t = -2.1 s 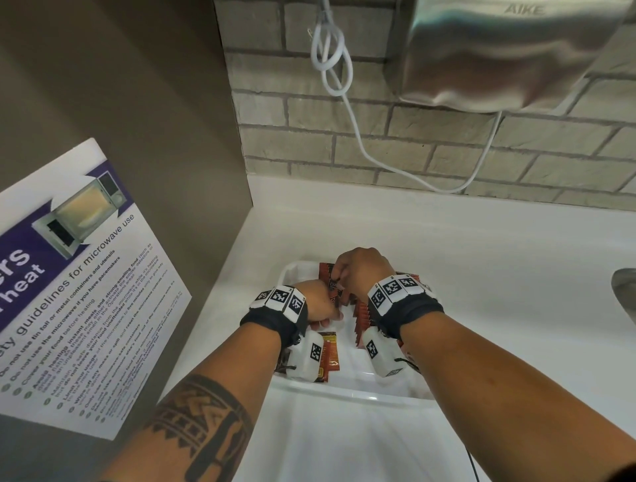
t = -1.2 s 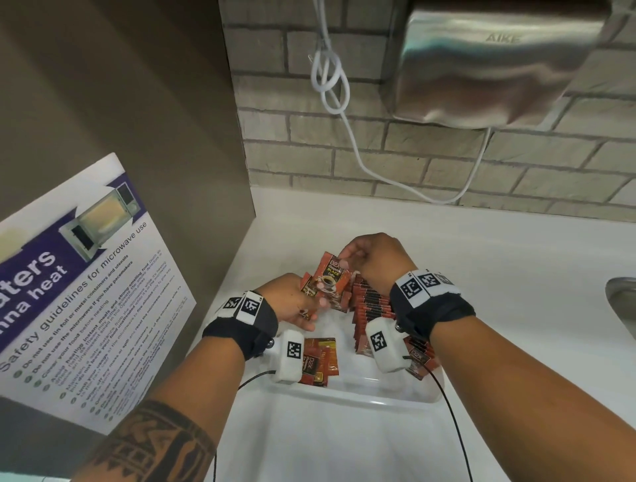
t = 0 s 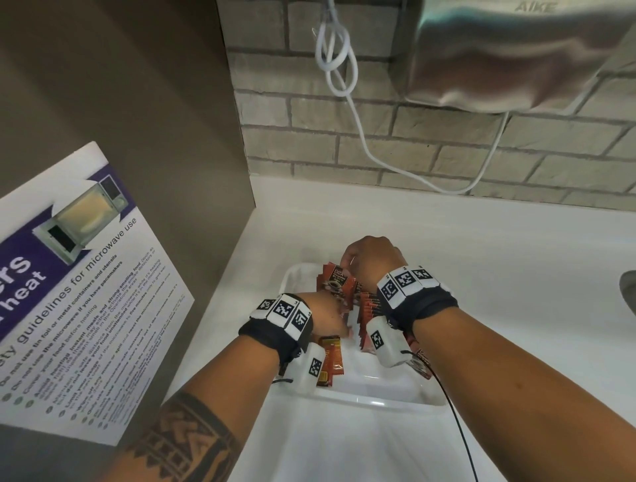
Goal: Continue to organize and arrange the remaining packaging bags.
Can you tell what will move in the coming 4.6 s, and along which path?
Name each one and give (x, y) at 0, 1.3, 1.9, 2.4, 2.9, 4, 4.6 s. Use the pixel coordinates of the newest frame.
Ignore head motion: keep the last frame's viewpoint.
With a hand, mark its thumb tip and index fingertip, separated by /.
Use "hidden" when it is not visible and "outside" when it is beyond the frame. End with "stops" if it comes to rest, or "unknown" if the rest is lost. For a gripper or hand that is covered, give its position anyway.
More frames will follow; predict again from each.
right hand: (356, 269)/(341, 272) (355, 286)/(347, 283) (365, 278)/(355, 281) (344, 268)/(327, 277) (340, 264)/(333, 270) (353, 267)/(350, 272) (348, 287)/(345, 283)

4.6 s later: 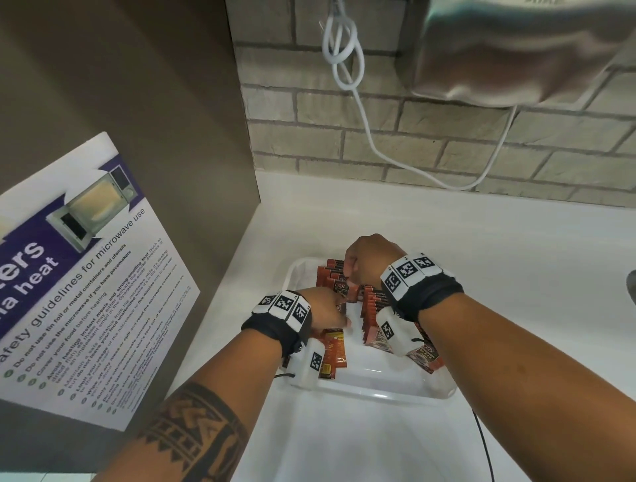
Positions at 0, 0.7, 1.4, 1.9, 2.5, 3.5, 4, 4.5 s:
left hand: (351, 322)/(343, 315) (351, 321)/(340, 317) (355, 321)/(345, 311) (355, 321)/(345, 312) (334, 316)/(344, 306) (347, 305)/(302, 265) (348, 304)/(322, 276) (343, 296)/(329, 286)
right hand: (352, 281)/(349, 278) (366, 268)/(357, 274) (377, 269)/(368, 276) (375, 266)/(371, 271) (357, 262)/(354, 263) (354, 278)/(351, 280) stops

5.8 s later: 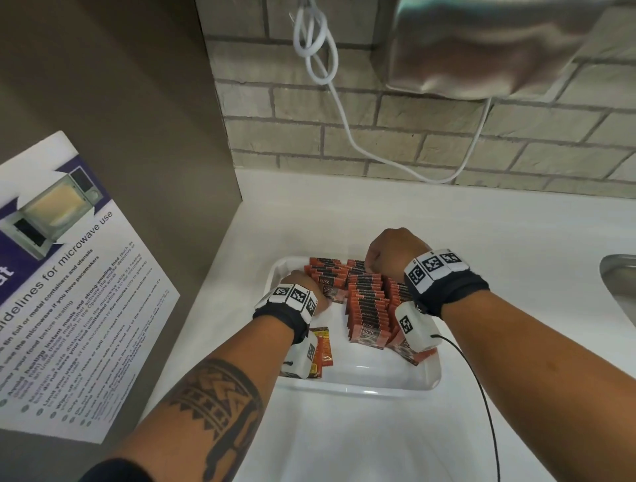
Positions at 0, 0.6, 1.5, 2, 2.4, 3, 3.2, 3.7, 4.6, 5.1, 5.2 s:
bunch of orange and yellow coffee sachets: (322, 351) (322, 351) (322, 351) (322, 351) (322, 351) (322, 351) (322, 351) (322, 351) (324, 361) (315, 315) (328, 309)
left hand: (329, 290)/(318, 285) (324, 298)/(313, 294) (335, 307)/(305, 283) (323, 308)/(313, 315) (335, 303)/(321, 308) (333, 306)/(324, 312) (330, 308)/(322, 312) (311, 342)/(314, 312) (307, 361)/(307, 334) (315, 322)/(317, 308) (326, 314)/(332, 296)
right hand: (378, 264)/(370, 273) (343, 284)/(342, 285) (342, 281)/(342, 283) (340, 282)/(342, 281) (342, 278)/(339, 280) (340, 283)/(339, 281) (340, 279)/(338, 280) (332, 297)/(333, 298) (380, 314)/(384, 320) (372, 294)/(373, 293) (346, 288)/(352, 272)

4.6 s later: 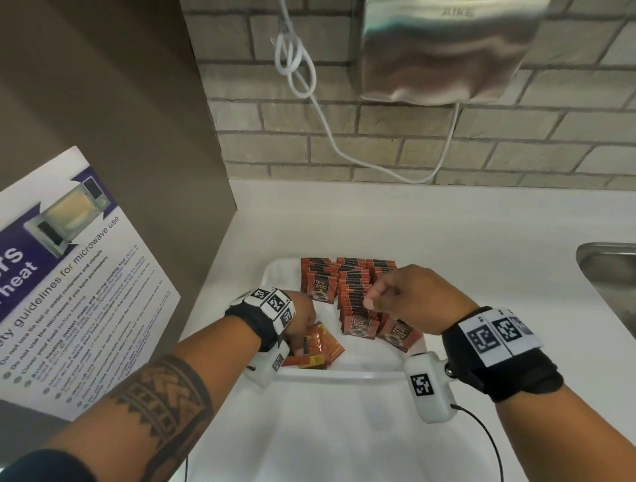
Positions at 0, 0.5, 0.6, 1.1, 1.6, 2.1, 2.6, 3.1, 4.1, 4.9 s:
bunch of orange and yellow coffee sachets: (316, 348) (303, 302) (314, 294) (328, 281) (316, 267) (314, 260) (289, 249) (295, 266) (312, 268) (331, 258)
left hand: (302, 352)/(302, 328) (306, 311)/(308, 299) (316, 302)/(321, 287) (316, 272)/(323, 269) (290, 235)/(317, 240) (320, 257)/(323, 241) (299, 244)/(292, 223) (306, 263)/(300, 241) (298, 258)/(302, 240) (335, 261)/(339, 241)
right hand: (365, 299)/(368, 305) (356, 281)/(357, 281) (332, 276)/(338, 263) (339, 271)/(344, 262) (321, 279)/(323, 265) (321, 257)/(342, 233) (335, 238)/(343, 225) (346, 257)/(340, 235) (323, 267)/(326, 247) (322, 249)/(323, 245)

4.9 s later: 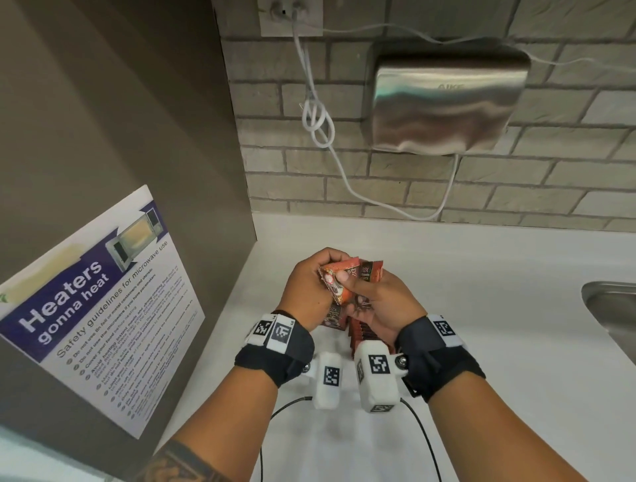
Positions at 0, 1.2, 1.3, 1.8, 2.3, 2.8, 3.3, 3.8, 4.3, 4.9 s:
bunch of orange and yellow coffee sachets: (347, 278) (351, 294) (350, 291) (334, 294) (326, 293) (323, 294) (320, 330) (325, 336) (326, 338) (319, 307)
left hand: (348, 286)/(352, 268) (347, 285)/(363, 285) (344, 286)/(364, 286) (344, 300)/(348, 292) (346, 307)/(346, 292) (337, 304)/(333, 297) (324, 338)/(317, 341) (325, 346)/(320, 344) (328, 342)/(326, 344) (333, 324)/(333, 319)
right hand: (337, 274)/(337, 272) (335, 277)/(333, 264) (335, 288)/(332, 267) (347, 285)/(340, 269) (341, 285)/(334, 274) (338, 276)/(333, 279) (334, 303)/(333, 306) (339, 307)/(336, 311) (342, 302)/(333, 305) (331, 304)/(330, 299)

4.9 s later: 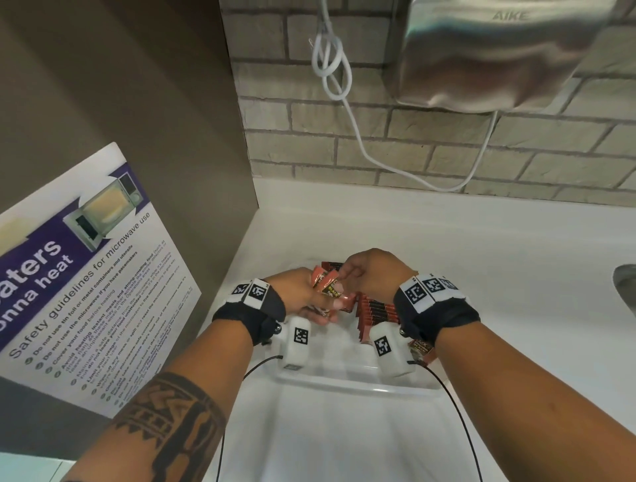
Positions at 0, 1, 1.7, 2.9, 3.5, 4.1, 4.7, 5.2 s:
bunch of orange and yellow coffee sachets: (326, 288) (332, 325) (334, 320) (323, 280) (332, 320) (336, 321) (333, 315) (334, 277)
left hand: (341, 307)/(341, 301) (338, 328)/(324, 331) (341, 326)/(329, 328) (334, 295)/(333, 286) (329, 326)/(329, 326) (336, 326)/(334, 327) (332, 328)/(329, 329) (341, 297)/(338, 287)
right hand: (340, 286)/(339, 280) (343, 289)/(338, 289) (347, 289)/(339, 287) (346, 263)/(344, 261) (346, 291)/(343, 295) (348, 295)/(346, 297) (348, 286)/(345, 284) (345, 265)/(345, 266)

